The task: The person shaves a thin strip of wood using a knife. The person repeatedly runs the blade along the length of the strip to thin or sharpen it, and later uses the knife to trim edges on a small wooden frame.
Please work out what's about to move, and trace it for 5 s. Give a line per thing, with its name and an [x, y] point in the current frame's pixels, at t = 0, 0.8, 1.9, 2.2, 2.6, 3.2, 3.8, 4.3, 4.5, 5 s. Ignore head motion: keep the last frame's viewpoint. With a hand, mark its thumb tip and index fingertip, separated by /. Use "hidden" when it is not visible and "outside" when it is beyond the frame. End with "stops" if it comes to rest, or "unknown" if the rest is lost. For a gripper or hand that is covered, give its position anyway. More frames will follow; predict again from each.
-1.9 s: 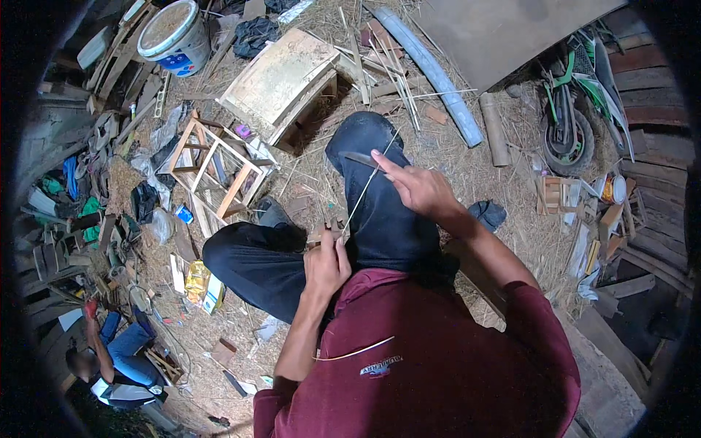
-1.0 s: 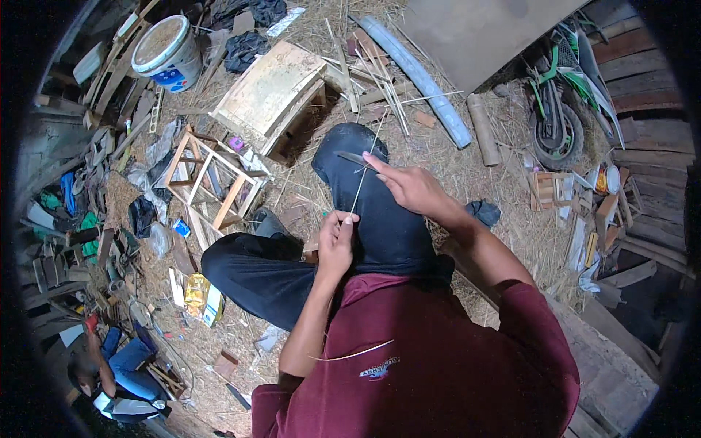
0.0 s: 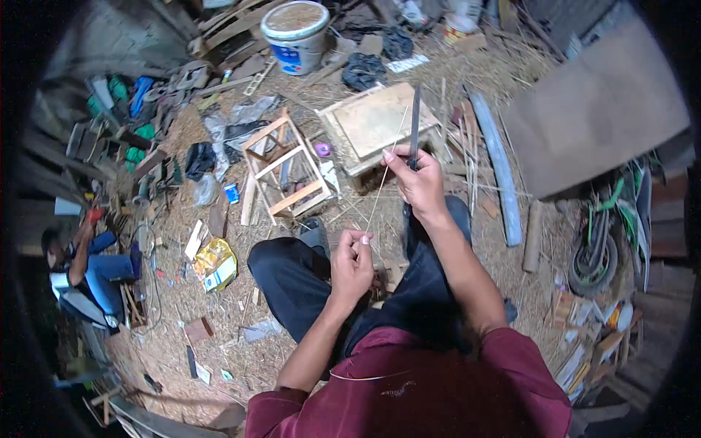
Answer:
knife with dark handle: [415, 131] [333, 119] [334, 141] [324, 162] [322, 159] [365, 115] [375, 113] [398, 117] [397, 123] [405, 119]
thin wooden strip: [384, 175] [290, 123] [310, 137] [317, 166] [305, 155] [283, 117] [306, 130] [311, 132] [314, 147] [320, 141]
small wooden cage frame: [286, 170] [286, 170] [286, 170] [286, 170] [281, 170] [246, 171] [248, 172] [290, 177] [288, 171] [306, 175]
left hand: [363, 239]/[366, 239] [307, 149]/[309, 148] [284, 160]/[287, 162] [285, 177]/[274, 168] [278, 168]/[279, 161] [246, 155]/[240, 162] [222, 152]/[220, 153] [262, 142]/[257, 134] [266, 142]/[262, 135] [276, 141]/[274, 134]
right hand: [388, 154]/[386, 154] [323, 139]/[324, 134] [331, 165]/[334, 166] [336, 176]/[342, 177] [333, 165]/[337, 165] [344, 141]/[346, 140] [349, 141]/[352, 138] [372, 149]/[374, 145] [374, 153]/[377, 151] [379, 152]/[384, 150]

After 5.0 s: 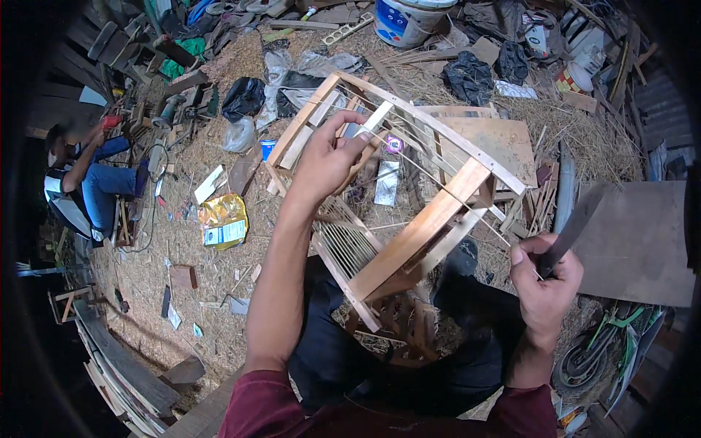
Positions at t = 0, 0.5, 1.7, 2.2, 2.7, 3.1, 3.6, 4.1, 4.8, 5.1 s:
knife with dark handle: [567, 235] [570, 243] [566, 244] [570, 238] [574, 217] [566, 210] [560, 215] [561, 197] [498, 191] [441, 175]
thin wooden strip: [440, 184] [446, 194] [444, 195] [447, 194] [456, 187] [451, 182] [450, 183] [517, 218] [464, 271] [453, 217]
small wooden cage frame: [383, 197] [376, 193] [379, 197] [377, 199] [375, 194] [370, 183] [367, 184] [372, 179] [368, 178] [385, 202]
left hand: [366, 139]/[365, 126] [368, 144]/[366, 132] [366, 146]/[364, 132] [365, 148]/[363, 132] [372, 144]/[365, 128] [366, 139]/[355, 129] [365, 139]/[354, 135] [366, 136]/[356, 129] [377, 144]/[374, 131] [406, 170]/[405, 153]
right hand: [515, 252]/[521, 254] [516, 258]/[523, 262] [513, 258]/[519, 262] [516, 254]/[521, 259] [525, 236]/[526, 245] [519, 233]/[521, 243] [510, 235]/[514, 242] [508, 211]/[508, 209] [460, 222]/[465, 213] [447, 206]/[455, 205]

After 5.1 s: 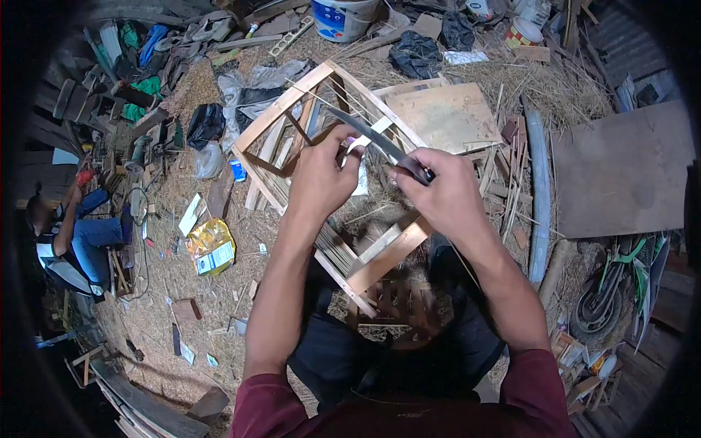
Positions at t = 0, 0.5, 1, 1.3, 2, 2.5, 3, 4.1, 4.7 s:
knife with dark handle: [386, 147] [385, 149] [380, 150] [380, 151] [366, 154] [359, 161] [356, 156] [394, 116] [447, 152]
thin wooden strip: [407, 184] [406, 192] [398, 185] [395, 186] [386, 185] [376, 177] [372, 160] [400, 189] [470, 240]
small wooden cage frame: [340, 186] [339, 187] [337, 191] [337, 191] [347, 189] [334, 184] [335, 180] [292, 156] [299, 155]
left hand: [354, 151]/[350, 136] [360, 159]/[356, 146] [361, 163]/[354, 149] [360, 164]/[353, 150] [367, 173]/[362, 167] [346, 168]/[352, 150] [354, 170]/[360, 154] [292, 137]/[282, 136] [371, 174]/[371, 163]
right hand: [399, 174]/[407, 172] [401, 177]/[406, 174] [398, 181]/[404, 178] [400, 182]/[407, 179] [401, 177]/[403, 167] [395, 186]/[400, 172] [393, 180]/[398, 167] [380, 141]/[379, 147] [445, 206]/[438, 209]

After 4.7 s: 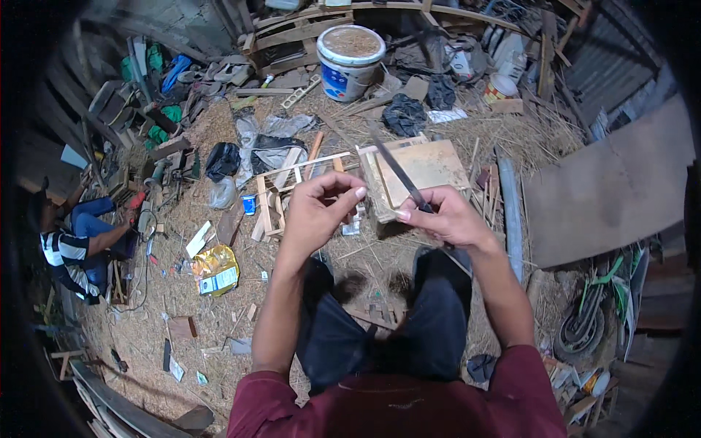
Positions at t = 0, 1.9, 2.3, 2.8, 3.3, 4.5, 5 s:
knife with dark handle: [405, 182] [446, 283] [448, 283] [446, 289] [455, 284] [476, 269] [443, 285]
thin wooden strip: [422, 233] [479, 238] [478, 247] [471, 251] [466, 263] [465, 272] [471, 250]
left hand: [363, 194]/[363, 189] [443, 285]/[437, 289] [443, 289]/[440, 294] [441, 289]/[439, 295] [434, 309]/[432, 312] [444, 304]/[443, 306] [438, 290]/[434, 294]
right hand: [404, 211]/[402, 216] [460, 308]/[454, 286] [463, 309]/[457, 286] [462, 311]/[455, 290] [467, 309]/[462, 286] [470, 270]/[472, 262] [458, 310]/[450, 288]

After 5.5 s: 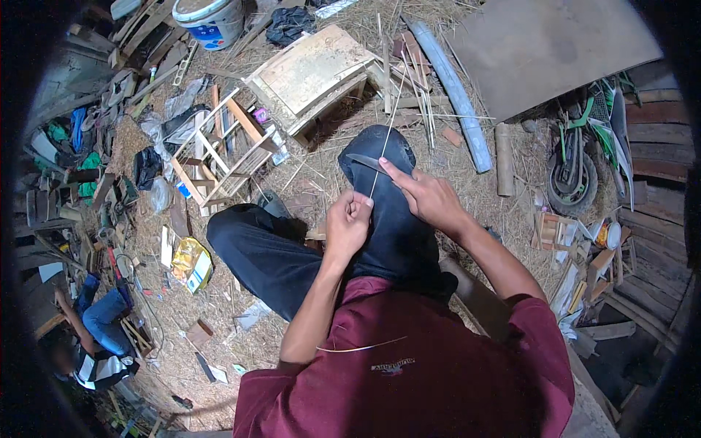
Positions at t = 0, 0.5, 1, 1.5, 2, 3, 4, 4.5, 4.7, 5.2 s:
knife with dark handle: [375, 164] [385, 154] [372, 173] [376, 166] [415, 133] [373, 163] [376, 161] [377, 161] [375, 160] [380, 152]
thin wooden strip: [388, 134] [375, 186] [395, 131] [393, 133] [370, 196] [393, 134] [362, 189] [360, 193] [360, 192] [369, 185]
left hand: [367, 203]/[367, 206] [344, 247]/[344, 252] [372, 179]/[371, 187] [371, 200]/[370, 203] [336, 256]/[334, 261] [364, 200]/[363, 206] [348, 220]/[320, 217] [358, 184]/[353, 197] [360, 185]/[360, 198] [376, 168]/[369, 175]
right hand: [407, 189]/[384, 163] [407, 180]/[394, 152] [403, 192]/[380, 171] [404, 191]/[384, 165] [426, 160]/[420, 132] [405, 186]/[381, 160] [402, 184]/[385, 157] [403, 183]/[384, 156] [403, 182]/[384, 156] [411, 181]/[389, 157]

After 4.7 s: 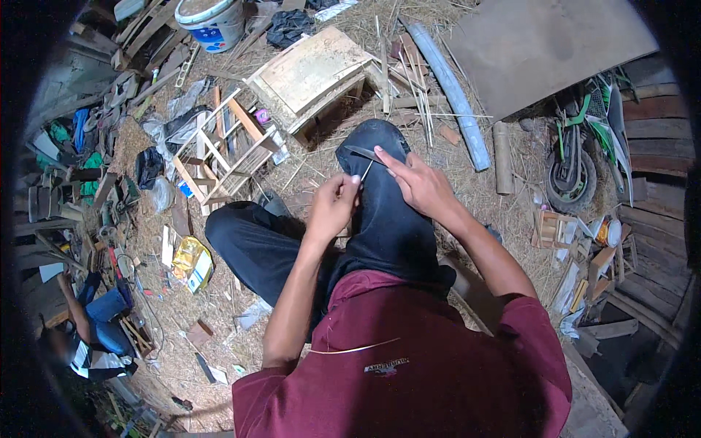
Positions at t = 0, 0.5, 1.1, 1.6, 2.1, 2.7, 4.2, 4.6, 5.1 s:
knife with dark handle: [370, 154] [375, 147] [384, 136] [380, 150] [387, 146] [398, 132] [379, 166] [380, 167] [385, 161]
thin wooden strip: [356, 186] [365, 179] [357, 209] [362, 207] [353, 232] [350, 231] [358, 221] [362, 226] [357, 230]
left hand: [356, 179]/[356, 192] [371, 162]/[365, 169] [356, 202]/[355, 209] [374, 176]/[376, 186] [354, 214]/[357, 224] [356, 207]/[363, 218] [378, 176]/[378, 182] [382, 179]/[382, 184] [377, 188]/[376, 191]
right hand: [398, 176]/[379, 150] [406, 175]/[384, 151] [408, 166]/[389, 139] [408, 178]/[387, 150] [411, 176]/[391, 148] [382, 160]/[377, 162] [407, 190]/[388, 165] stops

